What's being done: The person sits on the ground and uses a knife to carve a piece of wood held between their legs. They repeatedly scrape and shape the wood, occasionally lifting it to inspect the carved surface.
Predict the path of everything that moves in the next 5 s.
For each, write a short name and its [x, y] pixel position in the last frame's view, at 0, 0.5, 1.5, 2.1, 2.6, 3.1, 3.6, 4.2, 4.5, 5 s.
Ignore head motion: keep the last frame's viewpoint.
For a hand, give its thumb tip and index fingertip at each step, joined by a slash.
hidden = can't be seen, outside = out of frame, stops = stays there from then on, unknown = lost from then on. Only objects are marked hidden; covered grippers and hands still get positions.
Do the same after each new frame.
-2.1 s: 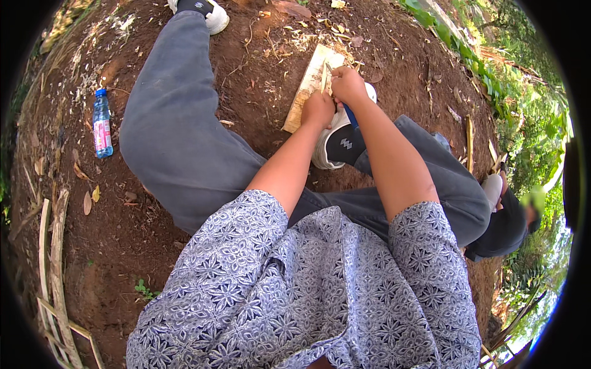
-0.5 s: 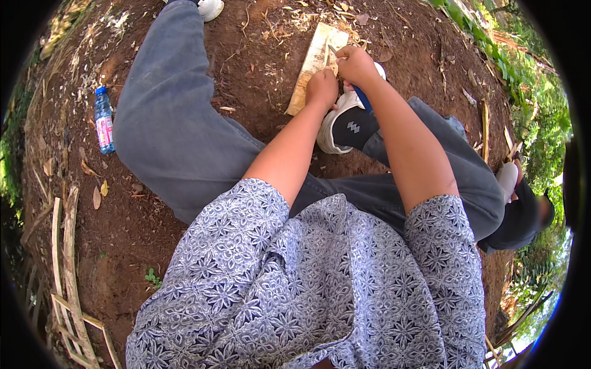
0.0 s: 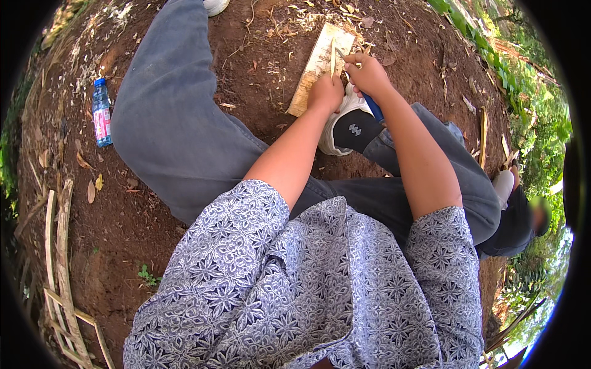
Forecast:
blue-handled knife: [364, 91] [355, 81] [360, 79] [359, 90] [366, 95] [360, 90] [367, 92] [366, 87] [365, 92] [364, 78]
right hand: [347, 65]/[345, 61] [342, 56]/[341, 53] [345, 55]/[344, 51] [344, 64]/[343, 60] [349, 70]/[346, 66] [346, 64]/[342, 57] [348, 65]/[347, 62] [349, 61]/[347, 58] [348, 66]/[346, 62] [348, 56]/[347, 47]

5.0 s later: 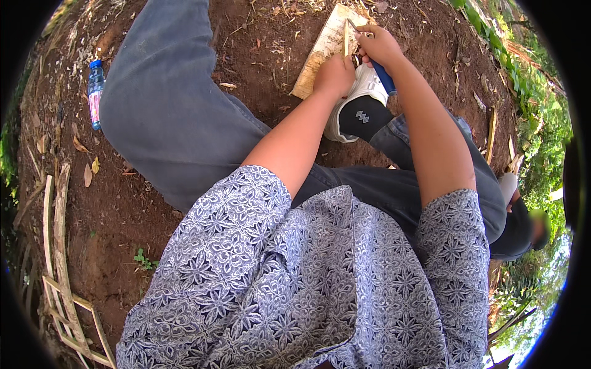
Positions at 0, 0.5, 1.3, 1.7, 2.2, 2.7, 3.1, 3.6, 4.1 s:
blue-handled knife: [374, 63] [374, 76] [375, 70] [378, 75] [367, 73] [371, 82] [369, 75] [365, 65] [368, 72]
right hand: [358, 38]/[358, 29] [368, 58]/[365, 62] [363, 49]/[362, 63] [364, 57]/[361, 64] [361, 51]/[355, 65] [362, 61]/[355, 64] [360, 56]/[356, 70] [355, 45]/[352, 55] [360, 52]/[355, 65]

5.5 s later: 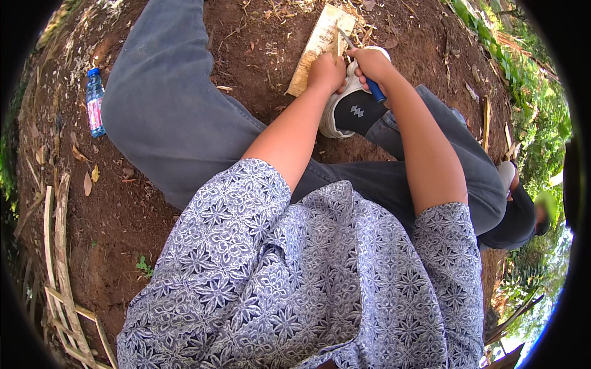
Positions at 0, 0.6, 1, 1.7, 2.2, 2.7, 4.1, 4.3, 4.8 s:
blue-handled knife: [363, 70] [360, 66] [362, 83] [365, 82] [363, 79] [363, 83] [361, 80] [352, 66] [364, 82]
right hand: [353, 50]/[348, 59] [350, 45]/[348, 60] [353, 64]/[350, 76] [353, 61]/[352, 77] [352, 59]/[354, 79] [354, 64]/[352, 79] [349, 59]/[348, 77] [342, 52]/[342, 63] [354, 60]/[353, 78]

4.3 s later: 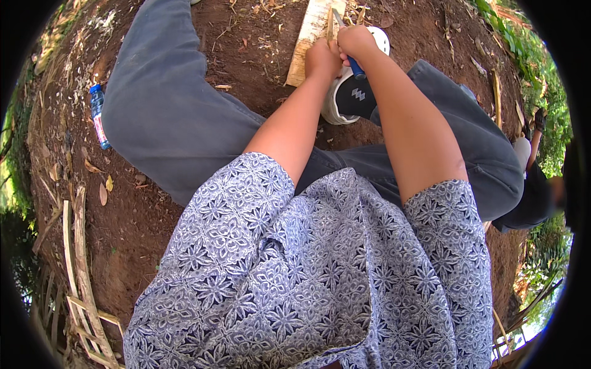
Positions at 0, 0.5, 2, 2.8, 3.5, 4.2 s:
blue-handled knife: [349, 51] [363, 65] [371, 70] [358, 57] [364, 68] [358, 64]
right hand: [337, 37]/[339, 49] [350, 44]/[351, 62] [356, 51]/[355, 63] [350, 46]/[350, 57] [348, 45]/[352, 63] [341, 47]/[347, 64]

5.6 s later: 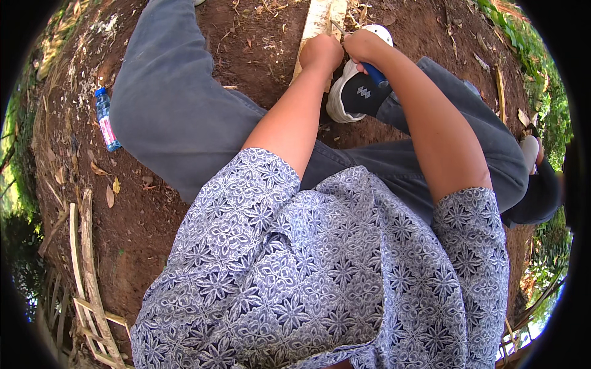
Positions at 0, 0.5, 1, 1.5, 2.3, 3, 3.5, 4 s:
right hand: [340, 38]/[353, 60] [350, 40]/[354, 55] [345, 40]/[349, 59] [351, 40]/[352, 57] [351, 38]/[352, 52] [352, 35]/[354, 49] [346, 41]/[351, 58] [354, 37]/[355, 50]

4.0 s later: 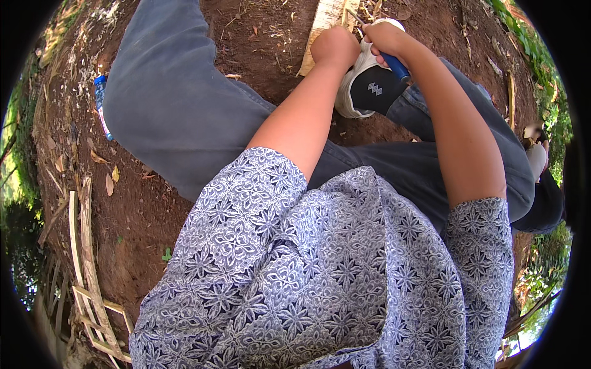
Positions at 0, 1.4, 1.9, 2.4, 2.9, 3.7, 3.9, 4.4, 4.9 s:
blue-handled knife: [380, 49] [372, 40] [380, 45] [375, 49] [382, 60] [358, 44] [363, 54] [376, 57] [371, 48]
left hand: [348, 36]/[342, 41] [343, 32]/[337, 42] [343, 31]/[338, 41] [349, 33]/[339, 38] [343, 32]/[335, 40] [340, 25]/[338, 40] [340, 23]/[334, 39] [347, 32]/[340, 45] [348, 35]/[342, 47]
right hand: [366, 29]/[366, 43] [357, 22]/[361, 36] [361, 22]/[366, 40] [352, 25]/[364, 45] [350, 35]/[357, 47] [348, 38]/[352, 50] [345, 39]/[349, 48] [364, 36]/[366, 57] [360, 32]/[362, 48]

